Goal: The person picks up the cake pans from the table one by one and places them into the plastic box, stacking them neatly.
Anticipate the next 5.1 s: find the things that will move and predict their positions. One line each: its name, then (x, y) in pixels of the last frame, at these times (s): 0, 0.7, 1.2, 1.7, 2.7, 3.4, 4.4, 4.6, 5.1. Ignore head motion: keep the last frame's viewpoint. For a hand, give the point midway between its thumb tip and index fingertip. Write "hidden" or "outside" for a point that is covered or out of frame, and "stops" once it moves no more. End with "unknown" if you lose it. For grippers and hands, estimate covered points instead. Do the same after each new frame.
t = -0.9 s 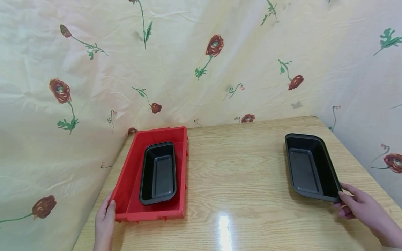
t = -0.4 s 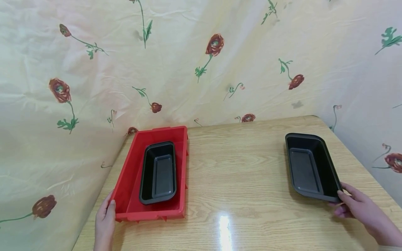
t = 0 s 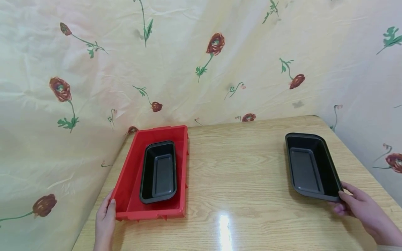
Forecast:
black rectangular cake pan: (313, 167) (312, 166) (311, 167) (310, 167) (305, 166) (299, 164) (293, 164) stops
right hand: (347, 186) (346, 184) (346, 185) (344, 186) (340, 185) (329, 182) (326, 184) stops

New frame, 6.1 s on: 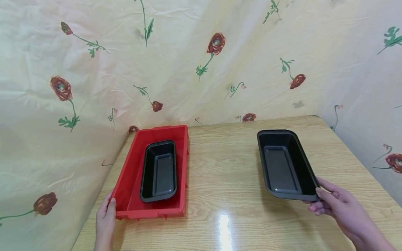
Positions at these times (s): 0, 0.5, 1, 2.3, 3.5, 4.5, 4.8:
black rectangular cake pan: (286, 165) (281, 164) (277, 164) (261, 162) (250, 161) (239, 160) (236, 159)
right hand: (321, 184) (316, 183) (311, 182) (296, 179) (283, 176) (272, 173) (268, 172)

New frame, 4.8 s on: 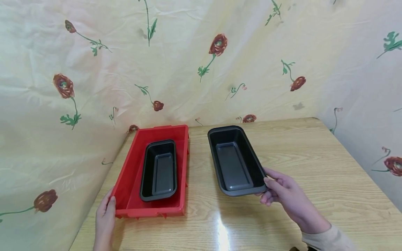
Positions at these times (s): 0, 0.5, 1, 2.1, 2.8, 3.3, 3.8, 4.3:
black rectangular cake pan: (237, 160) (230, 159) (222, 158) (204, 158) (192, 161) (183, 163) (175, 164) (168, 166)
right hand: (268, 172) (261, 171) (253, 169) (233, 167) (221, 167) (211, 169) (202, 170) (193, 172)

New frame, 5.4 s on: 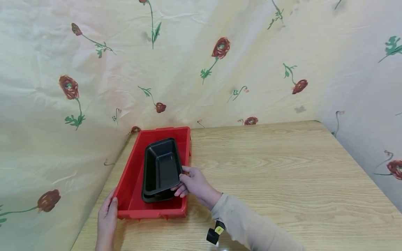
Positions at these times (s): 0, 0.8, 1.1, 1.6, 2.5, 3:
right hand: (181, 173) (176, 178) (177, 180) (181, 181) (186, 189) (200, 189)

